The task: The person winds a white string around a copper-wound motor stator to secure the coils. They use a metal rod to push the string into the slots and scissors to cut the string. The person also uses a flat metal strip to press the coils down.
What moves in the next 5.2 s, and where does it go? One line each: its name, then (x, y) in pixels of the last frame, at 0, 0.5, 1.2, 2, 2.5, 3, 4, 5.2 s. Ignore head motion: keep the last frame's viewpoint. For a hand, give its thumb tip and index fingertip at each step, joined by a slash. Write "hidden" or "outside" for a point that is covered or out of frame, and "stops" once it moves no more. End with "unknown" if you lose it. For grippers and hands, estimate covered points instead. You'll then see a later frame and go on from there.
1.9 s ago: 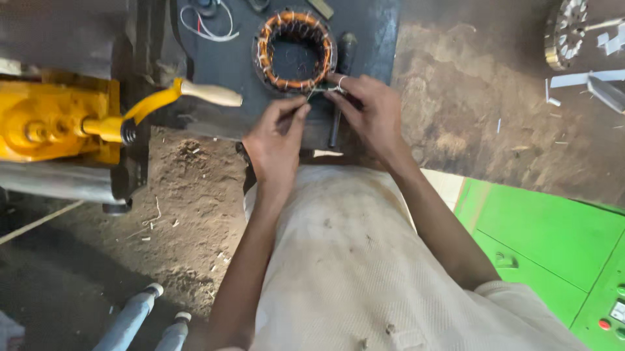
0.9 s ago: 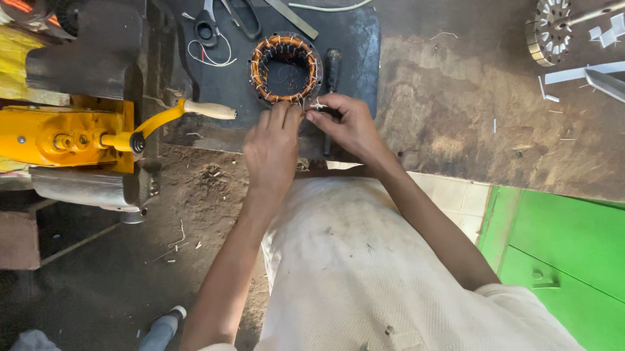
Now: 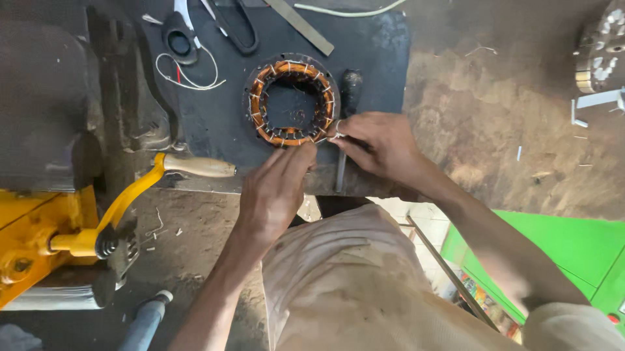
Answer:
copper-wound motor stator: (291, 101) (307, 108) (338, 91) (329, 79) (343, 78) (338, 84) (325, 83) (319, 93)
white binding string: (334, 136) (324, 138) (316, 125) (332, 126) (316, 117) (314, 116) (292, 134) hidden
left hand: (297, 169)/(309, 148) (292, 173)/(308, 150) (347, 143)/(363, 130) (342, 141)/(344, 129) (349, 135)/(356, 124) (343, 134)/(352, 129) (293, 133)/(309, 115) (281, 151)/(277, 140)
right hand: (335, 142)/(334, 133) (333, 153)/(326, 145) (330, 142)/(328, 130) (348, 137)/(353, 136) (339, 134)/(334, 133) (339, 131)/(333, 129) (348, 199)/(323, 188) (216, 24)/outside

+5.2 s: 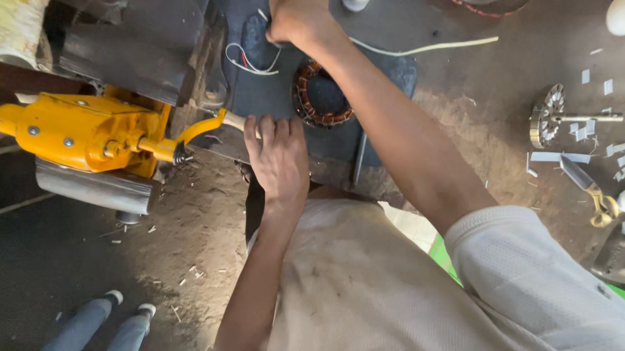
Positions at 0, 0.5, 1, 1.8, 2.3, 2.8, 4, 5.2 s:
copper-wound motor stator: (323, 94) (323, 94) (323, 94) (323, 94) (323, 94) (323, 94) (327, 98) (338, 88)
black-handled scissors: hidden (377, 171) (328, 155) (446, 110) (437, 112) stops
metal rod tool with black handle: (360, 151) (360, 151) (360, 151) (360, 151) (360, 151) (371, 146) (377, 140) (333, 122)
white binding string: hidden (312, 163) (312, 137) (297, 78) (287, 37) stops
left hand: (293, 134)/(293, 125) (311, 135)/(311, 129) (306, 139)/(306, 129) (330, 6)/(324, 7) (316, 144)/(329, 116) (278, 111)/(277, 74) (311, 92)/(294, 73) (292, 129)/(275, 101)
right hand: (268, 34)/(281, 18) (414, 232)/(369, 206) (346, 182)/(315, 173) (441, 149)/(467, 116) (364, 163)/(393, 146) (366, 172)/(382, 147) (376, 167)/(389, 139) (353, 154)/(349, 115)

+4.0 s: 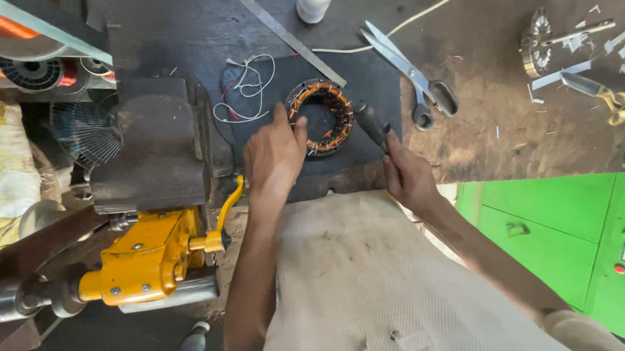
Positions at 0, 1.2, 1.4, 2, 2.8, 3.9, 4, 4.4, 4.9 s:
copper-wound motor stator: (319, 117) (328, 107) (328, 107) (349, 130) (335, 130) (337, 122) (338, 128) (320, 128) (337, 131)
metal rod tool with black handle: (378, 135) (337, 141) (374, 131) hidden hidden (407, 103) stops
left hand: (302, 117)/(277, 103) (306, 166)/(280, 148) (336, 177)/(324, 161) (318, 132)/(322, 123) (323, 104)/(325, 85) (320, 106)/(321, 84) (322, 107)/(322, 80) (318, 126)/(281, 96) (325, 104)/(329, 83)
right hand: (385, 156)/(388, 128) (362, 155)/(345, 125) (385, 149)/(382, 125) (383, 128)/(374, 84) (340, 120)/(338, 96) (337, 101)/(332, 81) (335, 107)/(332, 85) (345, 127)/(343, 100) (343, 109)/(337, 87)

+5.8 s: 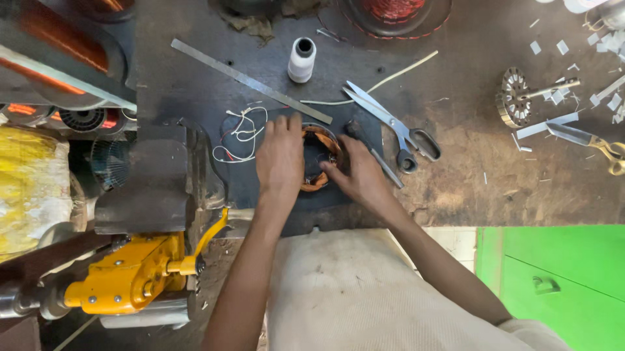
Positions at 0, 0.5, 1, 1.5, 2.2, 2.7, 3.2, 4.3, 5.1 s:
copper-wound motor stator: (312, 159) (321, 167) (328, 164) (319, 154) (315, 158) (323, 158) (326, 160) (314, 154) (306, 137)
metal rod tool with black handle: (373, 152) (373, 152) (373, 152) (373, 152) (373, 152) (373, 152) (373, 152) hidden (358, 96)
left hand: (295, 140)/(292, 120) (314, 148)/(319, 137) (312, 140)/(313, 137) (314, 130)/(314, 108) (305, 147)/(302, 131) (313, 143)/(316, 111) (319, 140)/(319, 124) (312, 173)/(268, 151) (246, 154)/(246, 148)
right hand: (322, 165)/(338, 135) (326, 155)/(326, 135) (328, 146)/(324, 131) (331, 147)/(338, 127) (325, 153)/(329, 112) (333, 155)/(342, 125) (332, 143)/(338, 125) (339, 152)/(340, 140) (360, 105)/(361, 85)

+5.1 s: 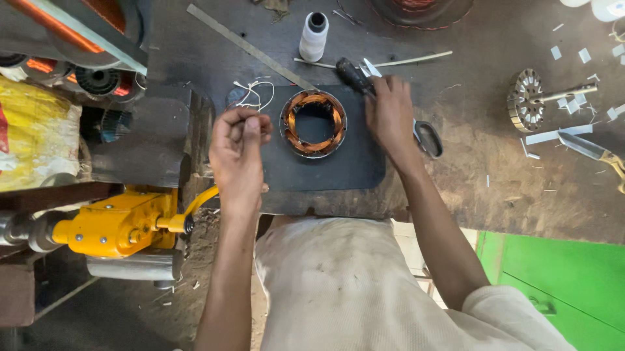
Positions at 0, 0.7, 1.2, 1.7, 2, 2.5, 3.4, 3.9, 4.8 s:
copper-wound motor stator: (313, 124) (313, 124) (313, 124) (313, 124) (312, 125) (311, 123) (316, 123) (318, 127) (316, 139)
metal rod tool with black handle: (369, 90) (366, 102) stops
left hand: (254, 122)/(255, 117) (184, 138)/(138, 113) (207, 140)/(209, 130) (298, 181)/(285, 157) (301, 145)/(299, 128) (298, 149)/(297, 128) (328, 162)/(317, 130) (329, 163)/(325, 146) (339, 168)/(320, 145)
right hand: (369, 98)/(373, 78) (259, 146)/(253, 135) (253, 148)/(248, 137) (421, 100)/(406, 96) (324, 148)/(318, 137) (345, 107)/(340, 98) (336, 155)/(333, 140) (346, 159)/(337, 147) (349, 147)/(352, 141)

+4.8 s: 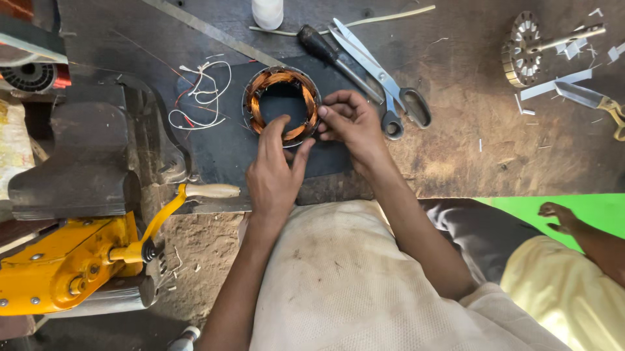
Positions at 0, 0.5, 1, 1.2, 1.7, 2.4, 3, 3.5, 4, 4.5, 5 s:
copper-wound motor stator: (282, 106) (281, 100) (283, 99) (282, 97) (277, 97) (276, 95) (282, 102) (290, 99) stops
left hand: (312, 141)/(285, 118) (311, 138)/(296, 123) (307, 138)/(297, 126) (304, 137)/(295, 125) (310, 138)/(283, 113) (296, 135)/(290, 119) (267, 138)/(270, 127) (273, 137)/(276, 120) (282, 143)/(279, 123) (297, 138)/(290, 127) (301, 141)/(296, 133)
right hand: (323, 110)/(325, 100) (323, 115)/(319, 95) (325, 108)/(325, 95) (324, 112)/(320, 100) (319, 121)/(309, 100) (314, 127)/(300, 110) (301, 147)/(298, 122) (298, 151)/(293, 121) (303, 152)/(301, 122) (307, 134)/(302, 122) (309, 136)/(302, 121)

